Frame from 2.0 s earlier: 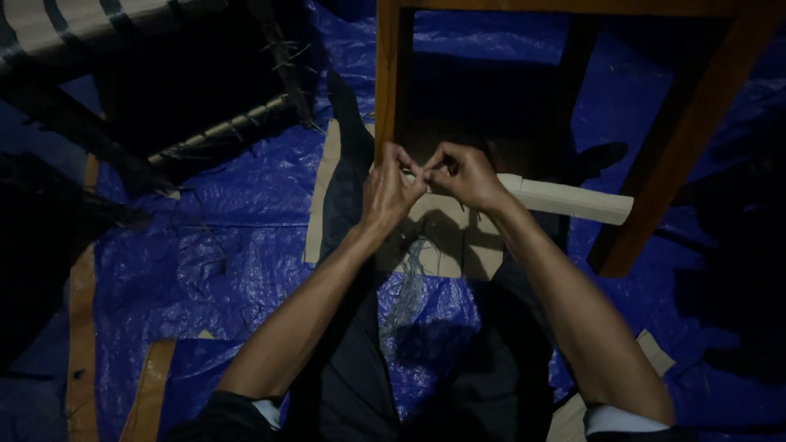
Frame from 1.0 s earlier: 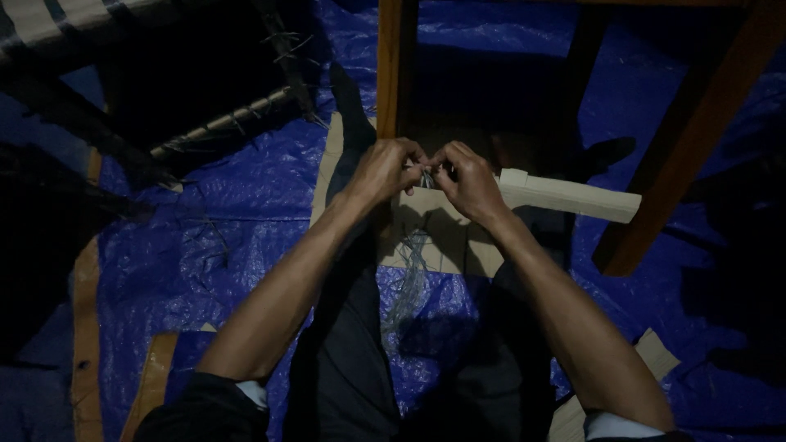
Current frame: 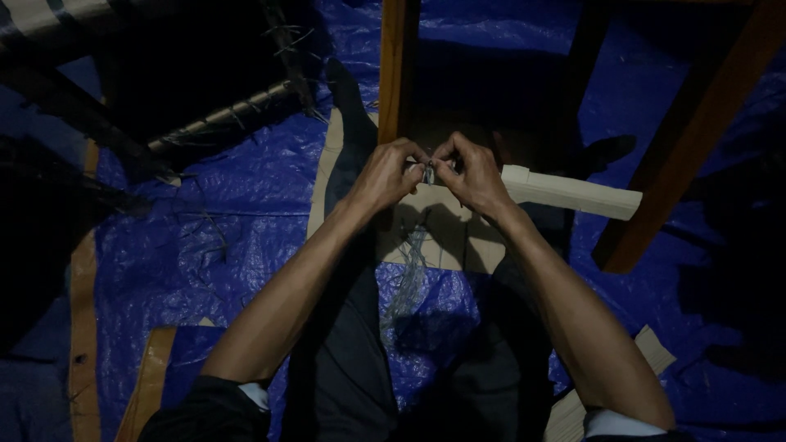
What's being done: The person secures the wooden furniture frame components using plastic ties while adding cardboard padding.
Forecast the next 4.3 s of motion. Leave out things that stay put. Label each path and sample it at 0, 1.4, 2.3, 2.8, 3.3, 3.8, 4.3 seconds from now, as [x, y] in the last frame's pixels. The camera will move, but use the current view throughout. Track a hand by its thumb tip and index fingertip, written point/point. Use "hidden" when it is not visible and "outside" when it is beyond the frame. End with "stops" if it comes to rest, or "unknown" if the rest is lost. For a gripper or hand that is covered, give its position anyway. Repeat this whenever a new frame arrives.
left hand: [422, 166]/[423, 162] [412, 162]/[406, 165] [420, 159]/[422, 154] [431, 175]/[430, 175] [431, 152]/[430, 146] [432, 153]/[425, 122] [422, 167]/[423, 160]
right hand: [435, 163]/[442, 158] [437, 151]/[430, 149] [433, 153]/[436, 155] [438, 147]/[440, 146] [429, 157]/[434, 157] stops

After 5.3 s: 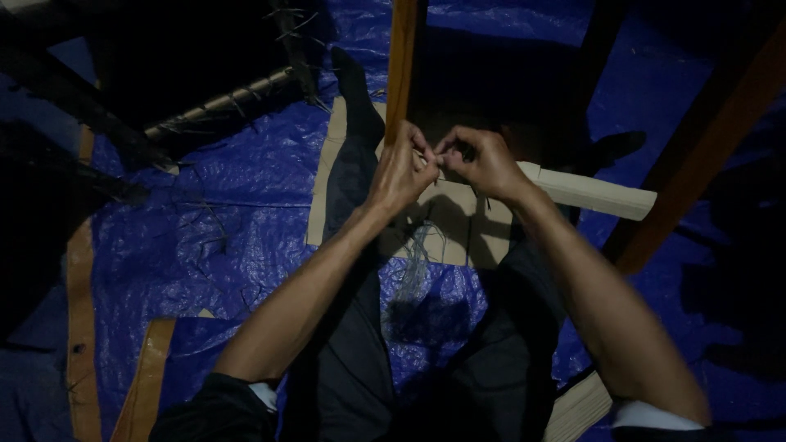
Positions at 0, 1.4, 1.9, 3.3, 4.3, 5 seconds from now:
grey plastic tie: [437, 166] [451, 154] stops
grey plastic tie: hidden hidden hidden [524, 217] [523, 198] [539, 145]
left hand: [435, 157]/[421, 142] [412, 172]/[417, 165] [427, 294]/[433, 283] [524, 197]/[535, 174] [544, 170]/[542, 163] [536, 149]/[525, 132]
right hand: [440, 159]/[442, 150] [524, 204]/[533, 196] [434, 308]/[432, 303] [521, 230]/[512, 230] [535, 195]/[527, 192] [550, 174]/[530, 179]

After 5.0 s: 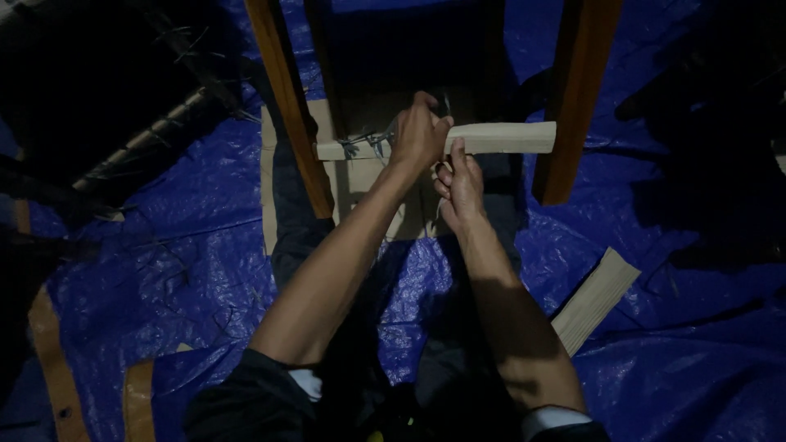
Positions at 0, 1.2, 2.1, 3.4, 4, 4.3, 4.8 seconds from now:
grey plastic tie: [447, 113] [457, 135] [451, 138] [461, 141] [447, 145] [437, 134] [432, 133]
left hand: [448, 117]/[434, 102] [443, 155]/[448, 143] [447, 130]/[444, 126] [455, 167]/[463, 150] [439, 159]/[445, 150] [424, 132]/[431, 127] [415, 123]/[418, 119]
right hand: [462, 140]/[446, 149] [467, 100]/[462, 119] [532, 137]/[511, 139] [475, 157]/[475, 160] [452, 147]/[446, 133] [446, 142]/[445, 136] [444, 134]/[451, 139]

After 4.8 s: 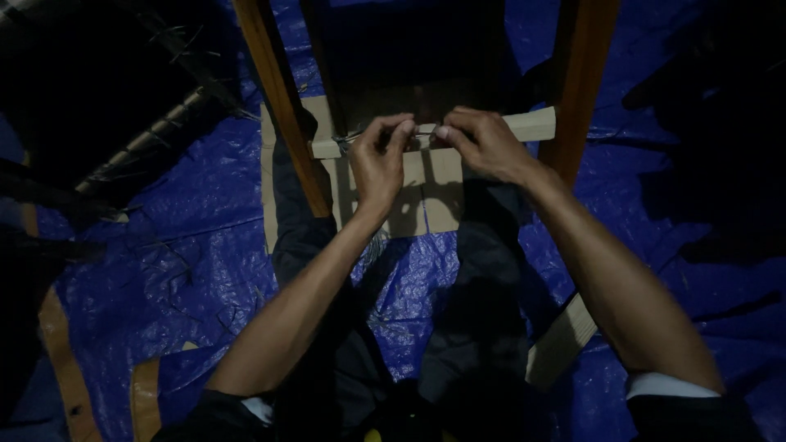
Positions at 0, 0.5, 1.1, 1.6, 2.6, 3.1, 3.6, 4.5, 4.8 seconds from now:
grey plastic tie: [426, 133] [437, 149] [446, 144] [445, 135] [444, 132] [444, 131] [448, 131] [454, 136] [452, 135]
left hand: [407, 123]/[411, 119] [425, 147]/[433, 133] [436, 140]/[437, 158] [424, 139]/[431, 135] [436, 181]/[434, 183] [439, 184]/[438, 184] [433, 115]/[434, 100] [447, 131]/[446, 120] [446, 129]/[444, 120]
right hand: [439, 134]/[446, 138] [443, 131]/[448, 139] [467, 146]/[456, 138] [456, 133]/[457, 126] [457, 160]/[450, 131] [449, 153]/[442, 130] [450, 146]/[454, 140] [461, 133]/[461, 134] [461, 131]/[468, 134]

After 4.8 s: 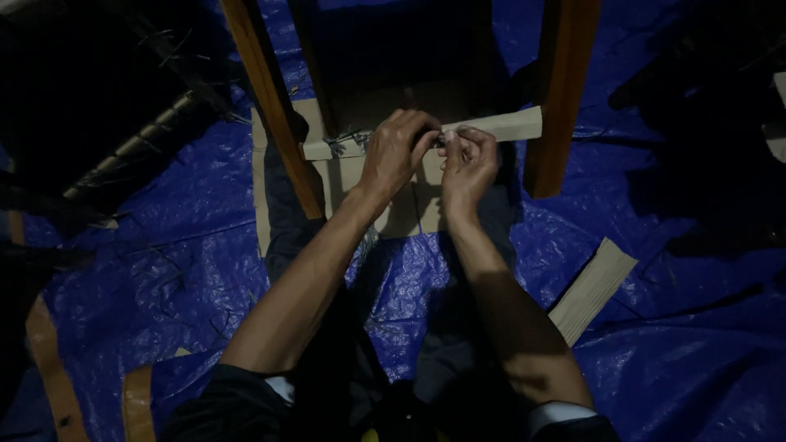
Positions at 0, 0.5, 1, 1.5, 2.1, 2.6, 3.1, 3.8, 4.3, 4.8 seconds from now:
left hand: [434, 133]/[432, 123] [435, 133]/[432, 128] [430, 135]/[432, 130] [431, 144]/[430, 135] [416, 130]/[410, 127] [386, 263]/[386, 258] [386, 288]/[381, 271] [375, 282]/[369, 269] [381, 279]/[381, 270] [389, 282]/[390, 275]
right hand: [450, 134]/[456, 136] [445, 138]/[448, 139] [440, 144]/[440, 142] [440, 145]/[438, 144] [448, 171]/[451, 170] [415, 274]/[411, 275] [406, 293]/[403, 291] [402, 298]/[399, 296] [398, 295]/[397, 289] [394, 290]/[396, 288]

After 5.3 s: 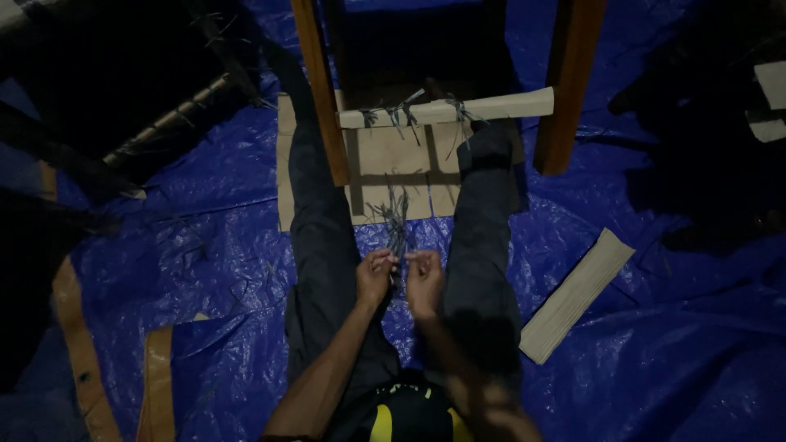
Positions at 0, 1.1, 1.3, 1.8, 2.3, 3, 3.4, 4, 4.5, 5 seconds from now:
grey plastic tie: [405, 249] [469, 156] [514, 158] [488, 84] [488, 79] [481, 90] [495, 78] [487, 74] [480, 109] [477, 111]
left hand: [391, 258]/[389, 252] [454, 201]/[455, 212] [468, 183]/[464, 187] [482, 112]/[478, 94] [487, 94]/[477, 96] [479, 68]/[477, 69] [490, 79]/[489, 69] [491, 79]/[496, 74] [484, 80]/[477, 76] [479, 60]/[473, 73]
right hand: [412, 256]/[415, 256] [460, 184]/[444, 184] [493, 173]/[481, 170] [484, 119]/[479, 114] [493, 106]/[484, 118] [491, 137]/[478, 138] [510, 86]/[498, 96] [495, 34]/[485, 53] [542, 119]/[527, 118] [477, 139]/[464, 146]

